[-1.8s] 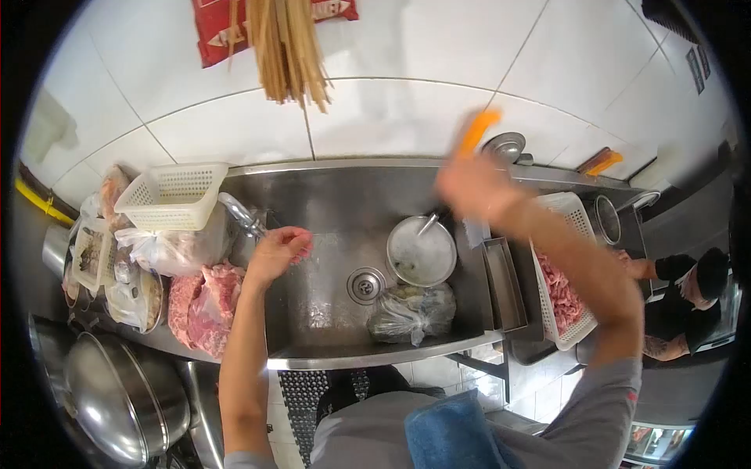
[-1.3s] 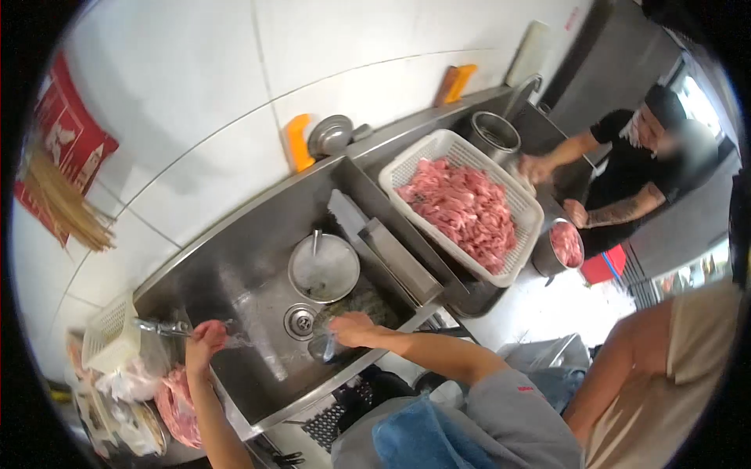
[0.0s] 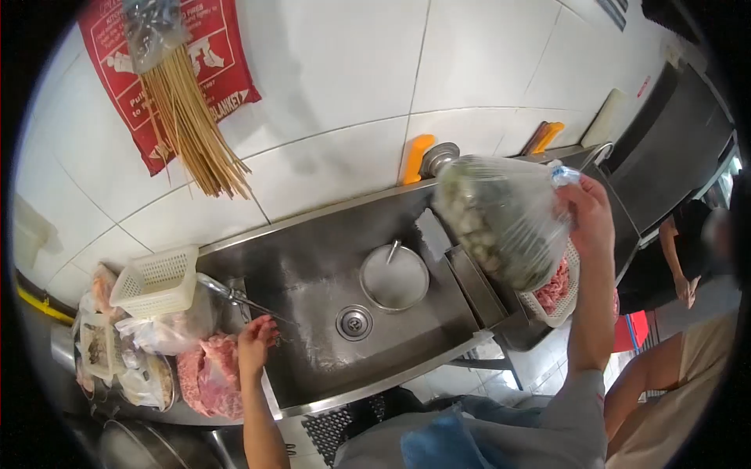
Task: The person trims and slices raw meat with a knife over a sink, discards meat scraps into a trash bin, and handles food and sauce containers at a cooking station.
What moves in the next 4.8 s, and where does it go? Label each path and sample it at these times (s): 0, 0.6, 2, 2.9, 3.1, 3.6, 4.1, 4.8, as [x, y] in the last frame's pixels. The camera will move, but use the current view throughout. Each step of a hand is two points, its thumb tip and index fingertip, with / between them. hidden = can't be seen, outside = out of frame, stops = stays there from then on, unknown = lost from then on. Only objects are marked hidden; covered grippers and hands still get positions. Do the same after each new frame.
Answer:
clear plastic bag of green vegetables: [505, 220] [525, 233] hidden hidden hidden hidden hidden hidden
raw meat scrap: [269, 329] [291, 306] hidden hidden hidden hidden hidden hidden
left hand: [268, 321]/[270, 318] [293, 305]/[295, 312] outside outside unknown
right hand: [557, 191]/[551, 182] [530, 206]/[531, 199] outside outside outside unknown

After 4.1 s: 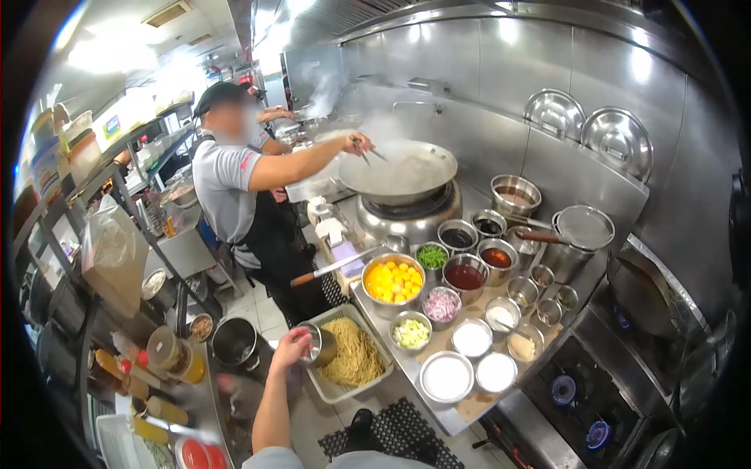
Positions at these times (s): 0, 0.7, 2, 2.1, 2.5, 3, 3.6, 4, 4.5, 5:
left hand: [309, 336]/[309, 331] [301, 321]/[306, 318] [401, 432]/[406, 428] unknown
right hand: [467, 424]/[466, 424] [429, 459]/[429, 464] outside unknown

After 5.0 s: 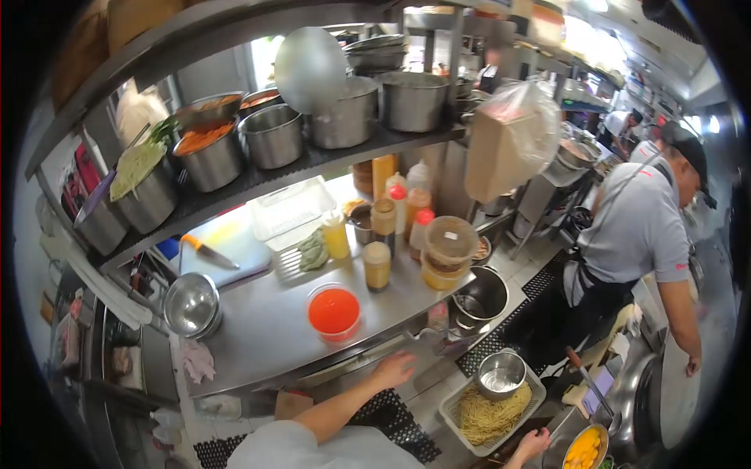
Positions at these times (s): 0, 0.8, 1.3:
left hand: [413, 370]/[416, 359] [309, 333]/[312, 335] [305, 313]/[306, 314]
right hand: [536, 432]/[544, 430] [433, 398]/[435, 393] [374, 315]/[377, 311]

